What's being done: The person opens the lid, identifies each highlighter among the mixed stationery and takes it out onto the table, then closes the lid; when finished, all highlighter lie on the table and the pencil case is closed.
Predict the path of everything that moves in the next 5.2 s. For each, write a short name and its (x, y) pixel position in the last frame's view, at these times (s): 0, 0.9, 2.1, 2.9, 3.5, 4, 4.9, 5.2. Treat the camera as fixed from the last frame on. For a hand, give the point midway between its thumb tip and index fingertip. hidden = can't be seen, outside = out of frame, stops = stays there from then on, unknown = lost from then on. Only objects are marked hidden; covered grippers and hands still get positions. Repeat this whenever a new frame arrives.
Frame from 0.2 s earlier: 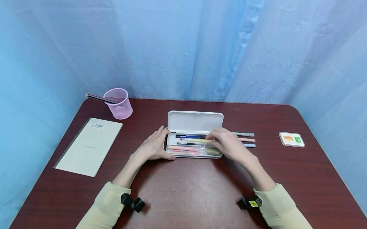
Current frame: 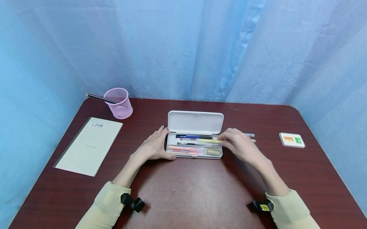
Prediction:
yellow highlighter: (212, 141) (239, 149) (240, 150) stops
right hand: (221, 143) (249, 150) (249, 150) (250, 150) (249, 150) (238, 144) (193, 147) (193, 149)

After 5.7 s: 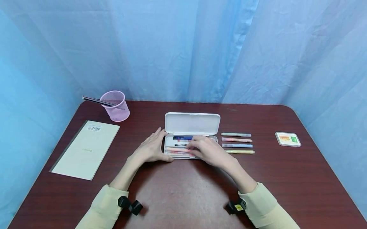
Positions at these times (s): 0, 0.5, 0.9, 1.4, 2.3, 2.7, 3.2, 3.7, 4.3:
peach-orange highlighter: (181, 149) (181, 150) (188, 147) (219, 147) (238, 156) stops
right hand: (191, 150) (191, 150) (198, 147) (233, 149) (247, 156) stops

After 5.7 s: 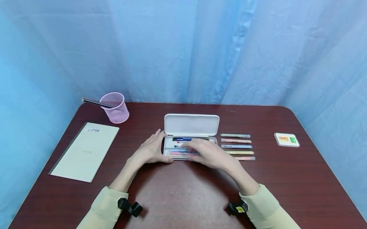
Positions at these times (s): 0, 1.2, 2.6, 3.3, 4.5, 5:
coral-pink highlighter: (183, 153) (182, 154) (182, 154) (182, 153) (208, 149) (238, 158)
right hand: (188, 152) (192, 156) (192, 155) (192, 156) (219, 149) (246, 158)

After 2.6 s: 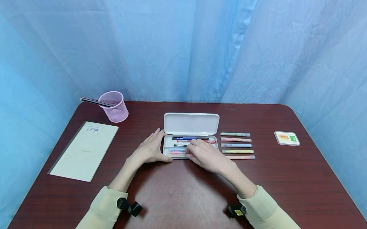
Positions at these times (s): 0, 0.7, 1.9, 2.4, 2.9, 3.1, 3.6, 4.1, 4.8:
coral-pink highlighter: (182, 153) (182, 152) (208, 147) (238, 157) (238, 160) stops
right hand: (192, 154) (191, 155) (218, 148) (246, 156) (246, 159) stops

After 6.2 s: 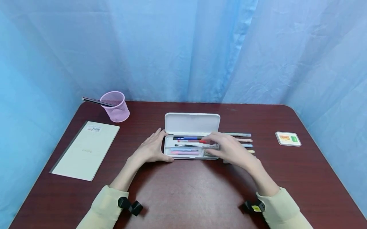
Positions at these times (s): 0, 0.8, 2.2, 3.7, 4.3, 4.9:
pink-purple highlighter: (185, 153) (185, 153) (183, 154) (207, 150) (239, 161) (241, 166)
right hand: (206, 146) (189, 152) (190, 155) (216, 151) (244, 160) (246, 165)

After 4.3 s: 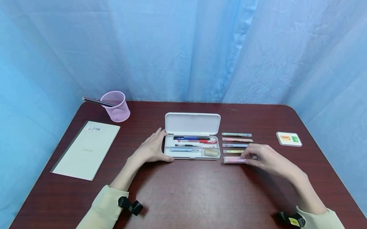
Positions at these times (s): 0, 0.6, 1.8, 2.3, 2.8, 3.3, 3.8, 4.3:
pink-purple highlighter: (239, 161) (241, 166) (240, 166) (240, 166) (239, 166) (247, 167) stops
right hand: (245, 160) (246, 165) (246, 165) (246, 165) (245, 163) (216, 148) (193, 150) (194, 152)

